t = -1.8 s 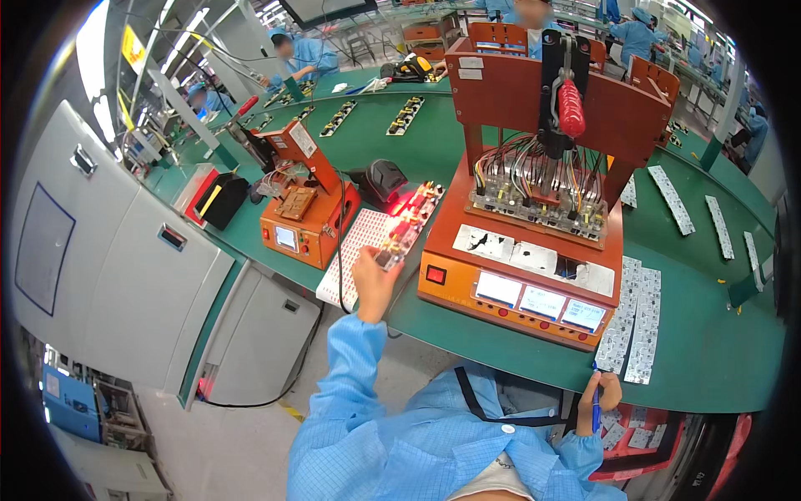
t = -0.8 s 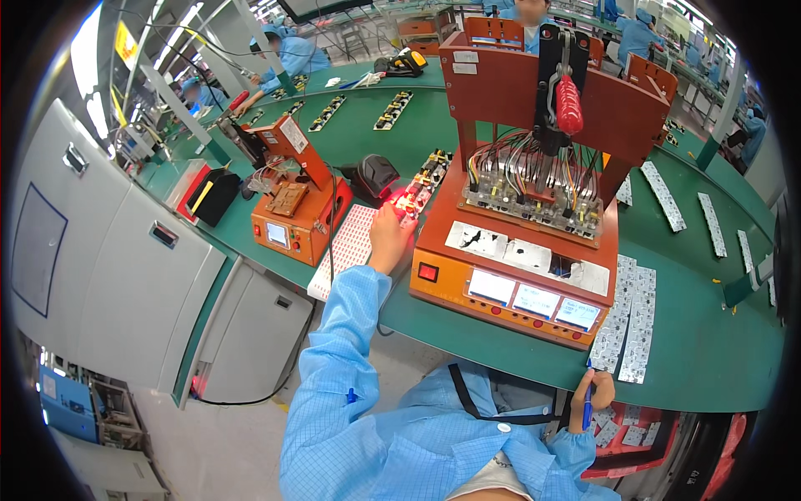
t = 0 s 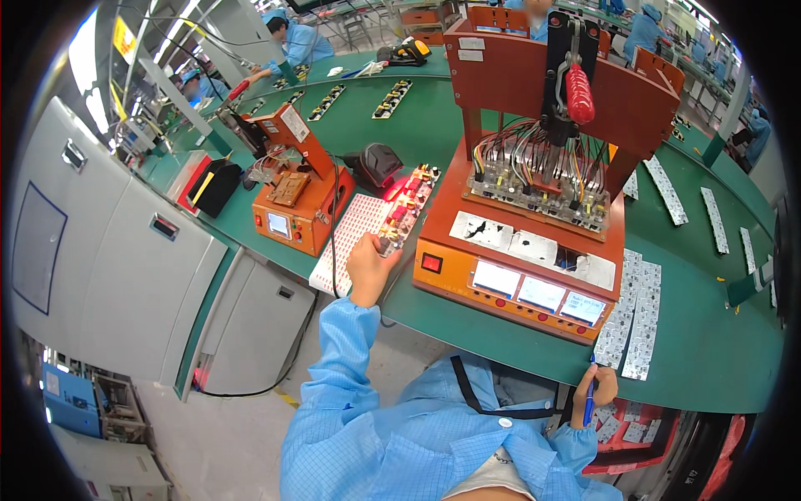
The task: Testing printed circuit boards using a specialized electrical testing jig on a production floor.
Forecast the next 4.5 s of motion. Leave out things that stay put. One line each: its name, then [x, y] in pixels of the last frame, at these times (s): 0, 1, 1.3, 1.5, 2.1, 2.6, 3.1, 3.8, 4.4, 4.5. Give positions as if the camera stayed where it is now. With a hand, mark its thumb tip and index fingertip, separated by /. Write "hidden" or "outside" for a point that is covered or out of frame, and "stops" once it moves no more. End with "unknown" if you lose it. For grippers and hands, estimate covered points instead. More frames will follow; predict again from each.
long circuit board panel: [408, 208] [442, 138] [440, 136] [439, 135] stops
long circuit board panel: [667, 189] [667, 189] [667, 189] [653, 179] [672, 320] [664, 323] [657, 326] stops
long circuit board panel: [631, 184] [631, 184] [631, 184] [631, 184] [631, 184] [623, 163] [659, 209] [676, 328] stops
long circuit board panel: [715, 219] [715, 219] [715, 219] [715, 219] [715, 219] [715, 219] [715, 219] [704, 211] [710, 264] [715, 289]
blue pen: [589, 395] [612, 402] [663, 236] [654, 201] [668, 368] [619, 183] [678, 207] [701, 255] [727, 325] [720, 355]
left hand: [397, 253]/[376, 247] [435, 131]/[415, 121] [405, 105]/[393, 92] [401, 198]/[395, 175] outside [564, 469]/[581, 476] [485, 428]/[496, 430] [446, 314]/[454, 284] [464, 241]/[463, 216] [467, 185]/[460, 157]
right hand: [595, 365]/[591, 375] [613, 365]/[607, 370] [656, 224]/[665, 221] [654, 201]/[663, 192] [659, 353]/[679, 359] [609, 182]/[627, 178] [662, 217]/[671, 217] [693, 245]/[706, 248] [712, 305]/[723, 318] [710, 335]/[719, 350]

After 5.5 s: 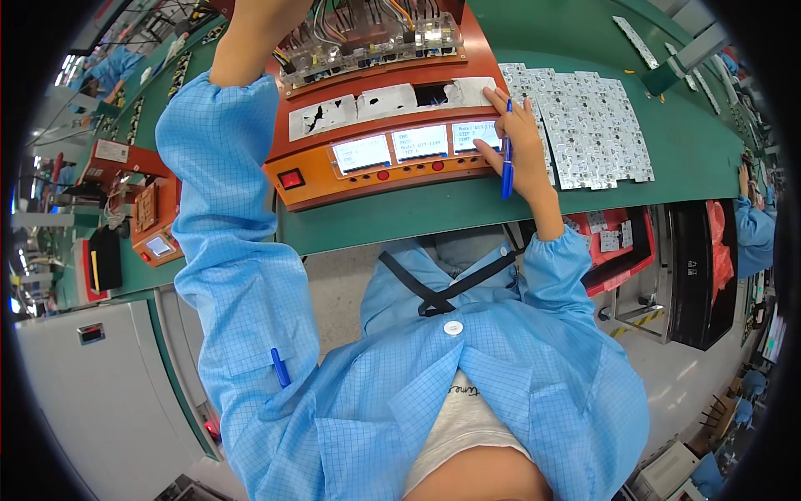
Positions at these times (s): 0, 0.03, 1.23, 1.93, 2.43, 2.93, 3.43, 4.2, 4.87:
long circuit board panel: [627, 130] [627, 130] [627, 130] [627, 130] [627, 130] [632, 120] [551, 134] [400, 113] [372, 51]
long circuit board panel: [372, 60] [372, 60] [372, 60] [376, 58] [410, 214] stops
blue pen: [507, 153] [508, 153] [506, 136] [500, 99] [541, 243] [655, 171] [653, 194] [523, 157] [478, 78]
left hand: outside outside [119, 31]/[119, 34] [294, 110]/[283, 95] [336, 253]/[332, 247] [338, 225]/[327, 210] [483, 190]/[520, 182] [350, 157]/[314, 126] [298, 94]/[282, 87]
right hand: [483, 138]/[501, 129] [482, 139]/[504, 133] [487, 109]/[495, 95] [471, 82]/[490, 79] [542, 200]/[551, 205] [645, 153]/[658, 164] [626, 188]/[632, 184] [497, 136]/[515, 137] [461, 74]/[467, 56]

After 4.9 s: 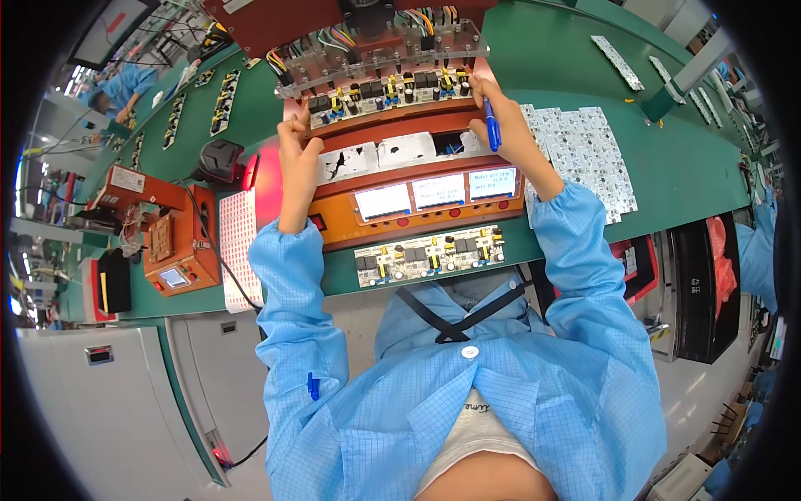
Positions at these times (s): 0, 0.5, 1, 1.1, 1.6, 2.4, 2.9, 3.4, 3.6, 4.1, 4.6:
blue pen: [491, 124] [575, 174] [535, 201] [492, 209] [385, 253] [455, 248] [497, 255] [496, 274] stops
right hand: [474, 119]/[481, 102] [554, 161]/[551, 164] [546, 164]/[513, 193] [476, 186]/[461, 209] [360, 267]/[377, 260] [421, 253]/[442, 254] [468, 255]/[465, 238] [489, 278]/[466, 259] [490, 278]/[465, 259] [490, 274]/[465, 256] [492, 282]/[462, 261]

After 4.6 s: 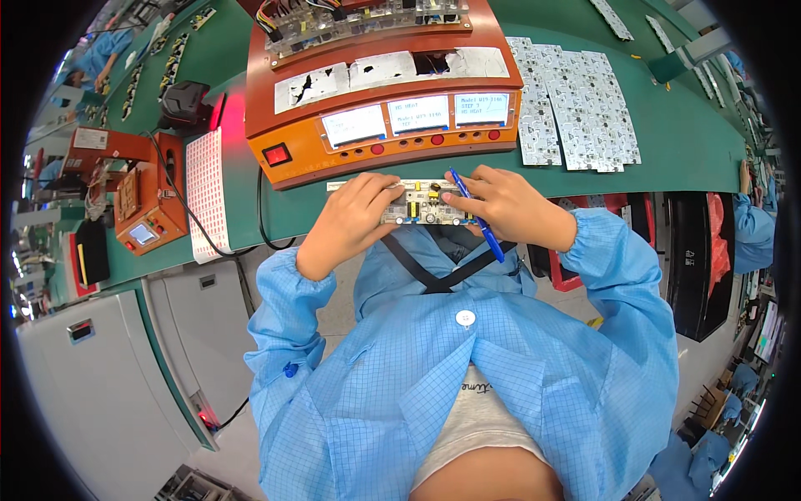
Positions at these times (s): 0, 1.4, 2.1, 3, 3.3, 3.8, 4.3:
long circuit board panel: [421, 203] [218, 186] [219, 144] [218, 95] [216, 95] [225, 33] [239, 21]
blue pen: [477, 215] [534, 206] [531, 208] [525, 204] [524, 203] [521, 213] [507, 204]
left hand: [389, 226]/[399, 189] [250, 226]/[206, 232] [250, 177]/[220, 181] [252, 125]/[226, 134] [251, 123]/[225, 132] [249, 52]/[221, 56] [181, 26]/[170, 32]
right hand: [479, 223]/[446, 197] [502, 196]/[509, 172] [513, 192]/[516, 176] [509, 190]/[513, 178] [507, 187]/[511, 177] [488, 206]/[517, 193] [481, 207]/[506, 196]

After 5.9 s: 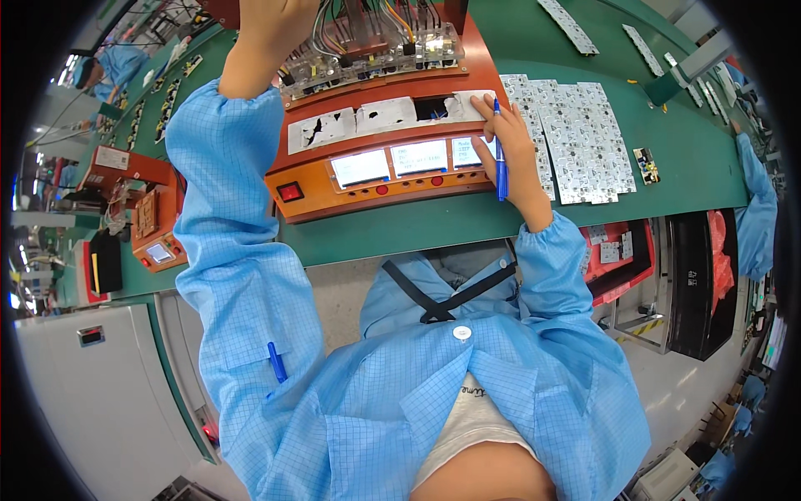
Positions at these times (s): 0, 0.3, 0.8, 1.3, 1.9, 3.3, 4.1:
long circuit board panel: [611, 138] [611, 138] [611, 138] [611, 138] [611, 138] [570, 75] [405, 130]
long circuit board panel: [372, 73] [372, 73] [372, 73] [372, 73] [377, 73] [411, 232] [411, 232]
blue pen: [499, 153] [509, 152] [513, 151] [512, 138] [505, 105] [661, 152] [539, 161]
right hand: [479, 137]/[492, 135] [495, 134]/[501, 138] [499, 134]/[506, 137] [483, 113]/[497, 120] [468, 103]/[495, 100] [626, 131]/[602, 116] [506, 150]/[531, 149]

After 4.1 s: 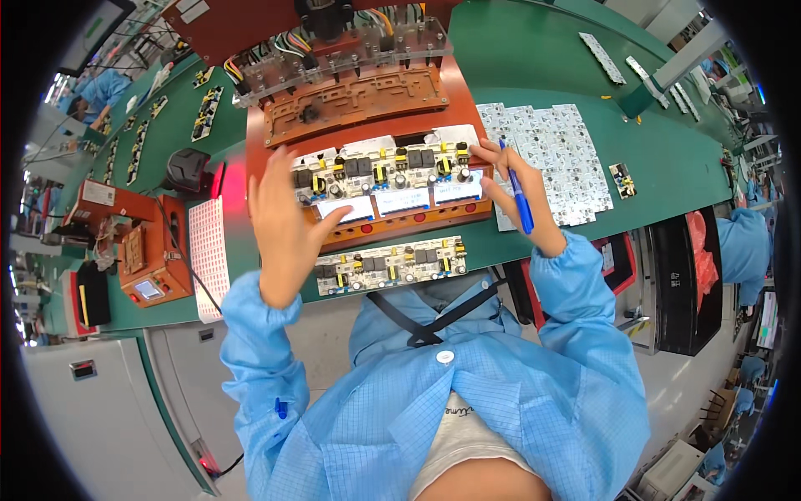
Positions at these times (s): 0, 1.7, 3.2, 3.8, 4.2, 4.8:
long circuit board panel: [386, 169] [349, 111] stops
long circuit board panel: [390, 266] [390, 266] [386, 262] [382, 268] [390, 266] [236, 233]
blue pen: [517, 190] hidden [401, 255] [457, 254] [513, 241] [556, 254]
left hand: [329, 200]/[295, 160] [270, 279]/[247, 274] [332, 290]/[321, 292] [341, 295]/[324, 261] [337, 301]/[325, 270] [264, 295]/[235, 305]

